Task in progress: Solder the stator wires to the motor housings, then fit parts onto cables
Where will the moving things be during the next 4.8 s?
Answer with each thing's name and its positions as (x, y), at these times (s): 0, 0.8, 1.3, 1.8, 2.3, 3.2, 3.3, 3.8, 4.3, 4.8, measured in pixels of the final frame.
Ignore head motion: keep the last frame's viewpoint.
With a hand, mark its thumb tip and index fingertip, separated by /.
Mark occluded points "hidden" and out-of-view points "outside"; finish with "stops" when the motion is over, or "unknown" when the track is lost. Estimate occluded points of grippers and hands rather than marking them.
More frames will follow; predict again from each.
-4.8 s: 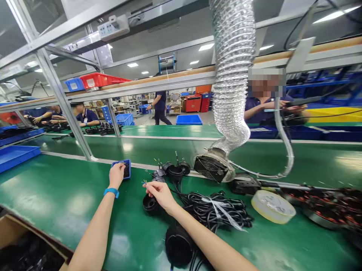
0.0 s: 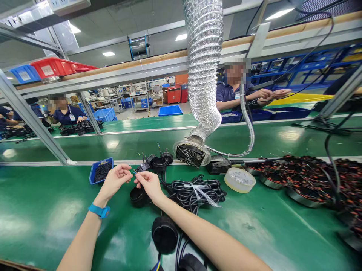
right hand: (135, 174)/(135, 177) (135, 175)/(135, 178) (135, 175)/(135, 179) (135, 175)/(134, 178) (135, 175)/(135, 179) (134, 176)/(133, 181) (134, 176)/(133, 180) (134, 176)/(133, 180) (132, 182)/(133, 171) (134, 181)/(137, 168)

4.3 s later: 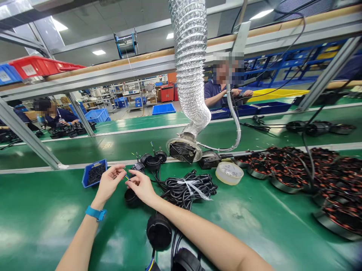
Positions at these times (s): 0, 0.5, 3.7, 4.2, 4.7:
black round motor housing with cable: (159, 231) (159, 231) hidden hidden (149, 206)

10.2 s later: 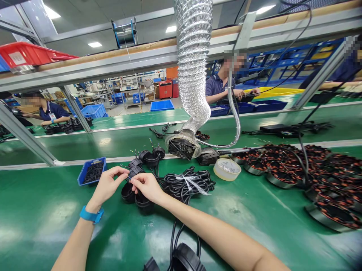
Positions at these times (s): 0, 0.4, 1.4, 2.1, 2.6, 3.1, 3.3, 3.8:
left hand: (128, 173)/(129, 173) (126, 170)/(126, 167) (131, 172)/(129, 173) (127, 195)/(133, 187) (82, 160)/(76, 156) (131, 176)/(134, 180) (131, 176)/(132, 177) (133, 182)/(135, 172)
right hand: (129, 179)/(131, 186) (129, 180)/(130, 185) (130, 179)/(132, 185) (130, 179)/(131, 185) (129, 180)/(131, 186) (129, 180)/(131, 186) (128, 184)/(130, 190) (131, 188)/(132, 190)

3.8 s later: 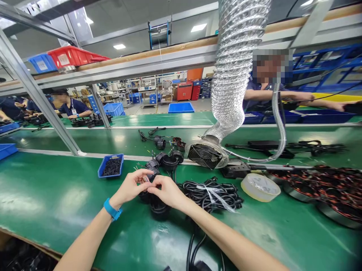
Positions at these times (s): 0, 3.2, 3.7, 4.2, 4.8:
black round motor housing with cable: (159, 207) (163, 190) stops
right hand: (148, 189)/(149, 191) (137, 217)/(138, 226) (145, 196)/(141, 197) (142, 206)/(138, 205) (143, 194)/(144, 202)

